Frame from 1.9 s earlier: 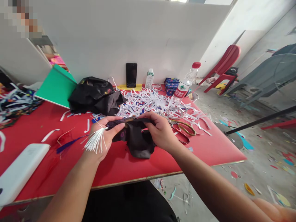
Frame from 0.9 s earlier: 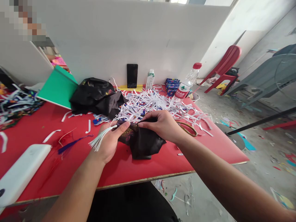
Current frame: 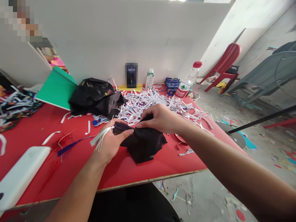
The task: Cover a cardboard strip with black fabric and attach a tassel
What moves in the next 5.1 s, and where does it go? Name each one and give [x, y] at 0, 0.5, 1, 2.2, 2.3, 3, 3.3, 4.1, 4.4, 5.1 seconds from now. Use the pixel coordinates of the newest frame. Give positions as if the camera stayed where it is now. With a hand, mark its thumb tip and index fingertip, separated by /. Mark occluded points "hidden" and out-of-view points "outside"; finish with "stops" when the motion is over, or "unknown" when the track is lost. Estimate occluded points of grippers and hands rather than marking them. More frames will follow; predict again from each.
black patterned fabric piece: [141, 141] [138, 129] [134, 115] [141, 114] [138, 114] [137, 112] [140, 112] [143, 110] stops
white tassel: [101, 138] [95, 135] [105, 114] [123, 114] [117, 115] hidden hidden hidden hidden hidden
left hand: [135, 129]/[126, 126] [127, 119]/[118, 117] [134, 115]/[126, 107] [135, 124]/[133, 114] [130, 118]/[128, 111] [141, 127]/[135, 120] [140, 129]/[137, 119] [140, 126]/[138, 122] [138, 126]/[135, 121] [137, 121]/[135, 128]
right hand: [136, 125]/[141, 125] [140, 102]/[147, 88] [154, 123]/[133, 124] [154, 95]/[156, 100] [149, 98]/[152, 104] [134, 113]/[139, 103] [134, 114]/[138, 104] [138, 114]/[141, 109] [137, 115]/[140, 112] [136, 115]/[142, 107]

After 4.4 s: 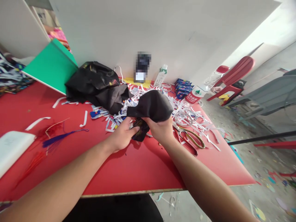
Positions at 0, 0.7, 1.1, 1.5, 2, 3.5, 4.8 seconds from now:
black patterned fabric piece: [150, 110] [150, 109] [147, 111] [147, 110] [144, 111] [151, 109] [139, 107]
white tassel: hidden hidden hidden hidden hidden [126, 123] [129, 131]
left hand: [143, 127]/[140, 120] [143, 121]/[139, 128] [145, 120]/[143, 126] [137, 115]/[134, 127] [134, 114]/[126, 127] [129, 111]/[127, 114] [141, 118]/[133, 116]
right hand: [144, 115]/[147, 111] [143, 114]/[150, 106] [143, 112]/[149, 101] [142, 111]/[146, 105] [138, 118]/[144, 108] [152, 106]/[155, 98] [136, 122]/[144, 110]

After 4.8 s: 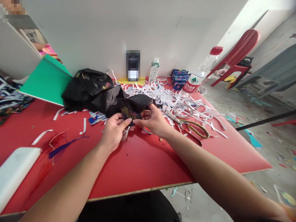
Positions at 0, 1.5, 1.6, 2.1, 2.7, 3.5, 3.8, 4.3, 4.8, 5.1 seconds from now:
large scissors with red and gold handles: [187, 126] [197, 114] [203, 109] [171, 146] [146, 148] [141, 140] [141, 138] [142, 136] [144, 134] [145, 133]
left hand: [135, 118]/[129, 117] [133, 119]/[130, 119] [133, 117]/[128, 122] [132, 118]/[129, 122] [130, 117]/[126, 121] [129, 118]/[128, 121] [130, 119]/[129, 121] [133, 123]/[131, 126] [136, 126]/[138, 128] [137, 127]/[139, 128]
right hand: [132, 122]/[139, 109] [216, 119]/[201, 113] [213, 118]/[210, 109] [166, 147]/[168, 153] [137, 150]/[151, 160] [134, 141]/[142, 153] [131, 144]/[145, 153] [135, 138]/[145, 148] [138, 136]/[144, 146] [135, 137]/[144, 144]

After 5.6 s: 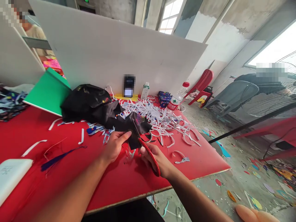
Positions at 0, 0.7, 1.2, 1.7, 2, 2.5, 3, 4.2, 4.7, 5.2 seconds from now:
black patterned fabric piece: [134, 126] [132, 127] [131, 130] [131, 130] [132, 131] [130, 133] [130, 133] [128, 136] stops
white tassel: [129, 155] [119, 161] [115, 164] [114, 166] [114, 167] [112, 171] [112, 172] [107, 177] stops
large scissors with red and gold handles: [143, 144] [149, 146] [150, 145] [151, 145] [151, 144] [151, 145] [151, 144] [149, 146] [148, 141] hidden
left hand: [132, 132]/[135, 136] [133, 131]/[130, 140] [136, 137]/[130, 148] [137, 139]/[131, 147] [138, 141]/[136, 144] [136, 137]/[137, 142] [135, 138]/[136, 148] [136, 146]/[132, 163] [136, 144]/[136, 159] [136, 149]/[135, 159]
right hand: [139, 147]/[144, 156] [145, 155]/[150, 156] [150, 157]/[158, 154] [150, 154]/[157, 155] [151, 154]/[152, 154] [147, 153]/[154, 152] [147, 154]/[157, 153] [145, 156]/[153, 153] [147, 148]/[152, 147] unknown

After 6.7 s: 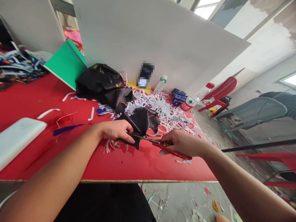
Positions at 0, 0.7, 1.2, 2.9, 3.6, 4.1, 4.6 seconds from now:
black patterned fabric piece: [136, 125] [141, 121] [142, 125] hidden [135, 126] [132, 138] [132, 135]
white tassel: [110, 146] [116, 143] [115, 147] hidden [116, 129] hidden hidden
large scissors with red and gold handles: [158, 143] [166, 140] [179, 138] [176, 135] [169, 149] [164, 154] [162, 150]
left hand: [138, 145]/[129, 139] [143, 132]/[139, 135] [147, 144]/[145, 132] unknown
right hand: [155, 156]/[170, 153] [173, 142]/[173, 141] [143, 134]/[147, 142] [175, 143]/[178, 144] [172, 167]/[156, 157] [160, 169]/[160, 160] [157, 160]/[162, 157]

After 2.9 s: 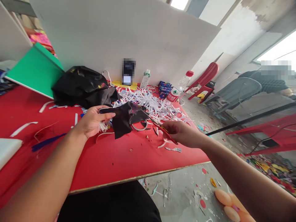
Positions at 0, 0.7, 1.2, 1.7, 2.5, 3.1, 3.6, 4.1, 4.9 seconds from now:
black patterned fabric piece: hidden [120, 127] [118, 139] [118, 136] [117, 136] [117, 139] [117, 139] [117, 139] [122, 135]
large scissors with red and gold handles: [161, 128] [148, 144] [148, 149] [147, 145] [151, 146] [151, 147] [148, 148] [147, 147] [156, 134]
right hand: [163, 136]/[166, 135] [155, 161]/[145, 153] [148, 164]/[151, 155] [146, 156]/[152, 151] [150, 152]/[159, 154] [148, 157]/[155, 152] [145, 156]/[160, 155] [145, 159]/[155, 154] [155, 139]/[161, 140]

